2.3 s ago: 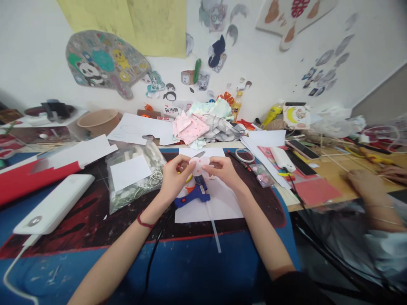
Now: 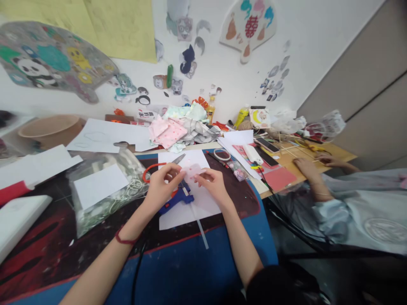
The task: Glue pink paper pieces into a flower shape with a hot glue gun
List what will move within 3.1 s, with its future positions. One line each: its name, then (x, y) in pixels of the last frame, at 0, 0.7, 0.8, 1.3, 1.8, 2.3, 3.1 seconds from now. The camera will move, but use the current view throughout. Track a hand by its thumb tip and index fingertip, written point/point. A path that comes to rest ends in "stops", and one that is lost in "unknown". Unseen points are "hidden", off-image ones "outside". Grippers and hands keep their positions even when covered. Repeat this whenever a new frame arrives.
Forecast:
left hand: (184, 172)/(182, 173) (188, 176)/(190, 170) (187, 176)/(191, 171) (186, 181)/(195, 172) (188, 180)/(196, 172) (190, 176)/(191, 175) (188, 176)/(187, 174)

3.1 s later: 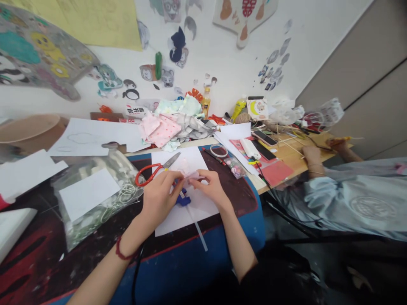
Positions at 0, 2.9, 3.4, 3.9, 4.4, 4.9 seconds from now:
pale pink paper petals: (192, 178) (190, 181) (190, 180) (187, 181) (185, 178) (174, 169)
large pink paper sheet: hidden hidden hidden (356, 240) (270, 134) (236, 163)
left hand: (182, 180)/(182, 178) (183, 186)/(184, 187) (184, 186)/(184, 187) (181, 185)/(182, 187) (179, 184)/(181, 186) (168, 176)/(170, 177)

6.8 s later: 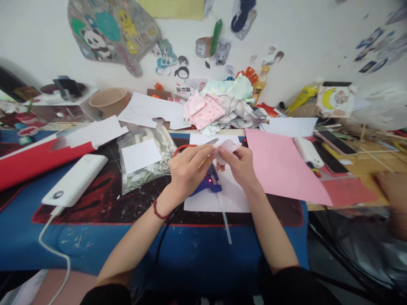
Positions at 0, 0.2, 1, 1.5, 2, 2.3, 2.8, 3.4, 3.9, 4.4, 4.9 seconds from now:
right hand: (219, 150)/(218, 157) (219, 151)/(217, 157) (216, 152)/(214, 158) (214, 155)/(213, 155) (210, 155)/(212, 162) (211, 154)/(212, 163) (214, 153)/(211, 155) (216, 149)/(212, 155) (214, 151)/(209, 157) stops

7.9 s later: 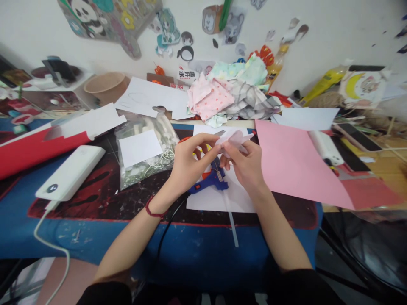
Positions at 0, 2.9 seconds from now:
pale pink paper petals: (231, 141) (239, 145)

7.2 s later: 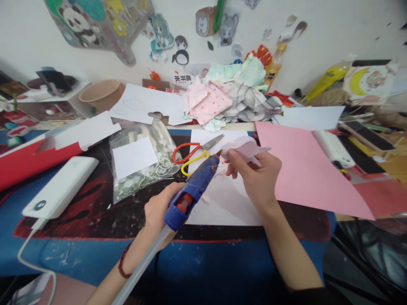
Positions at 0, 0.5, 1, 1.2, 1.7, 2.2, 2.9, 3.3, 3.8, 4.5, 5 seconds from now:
pale pink paper petals: (244, 152) (246, 152) (241, 154) (240, 154) (241, 151) (242, 151) (253, 144) (253, 144) (264, 154) (258, 161) (251, 162)
blue hot glue gun: (193, 189) (194, 189) (192, 190) (192, 191) (191, 190) (191, 189) (194, 178) (186, 170) (187, 173) (199, 182) (205, 186)
left hand: (185, 200)/(188, 189) (185, 201)/(189, 189) (183, 200)/(188, 190) (183, 200)/(188, 188) (183, 202)/(187, 188) (183, 202)/(184, 188) (188, 194)/(188, 179) (181, 188)/(182, 181) (184, 192)/(189, 197) (191, 201)/(195, 198) (196, 205)/(200, 191)
right hand: (229, 150)/(227, 158) (230, 151)/(227, 155) (225, 153)/(225, 160) (223, 154)/(224, 161) (226, 153)/(225, 160) (227, 152)/(226, 159) (239, 141)/(235, 151) (240, 142)/(236, 149) (254, 150)/(244, 154) (246, 158)/(241, 163) (236, 160)/(232, 168)

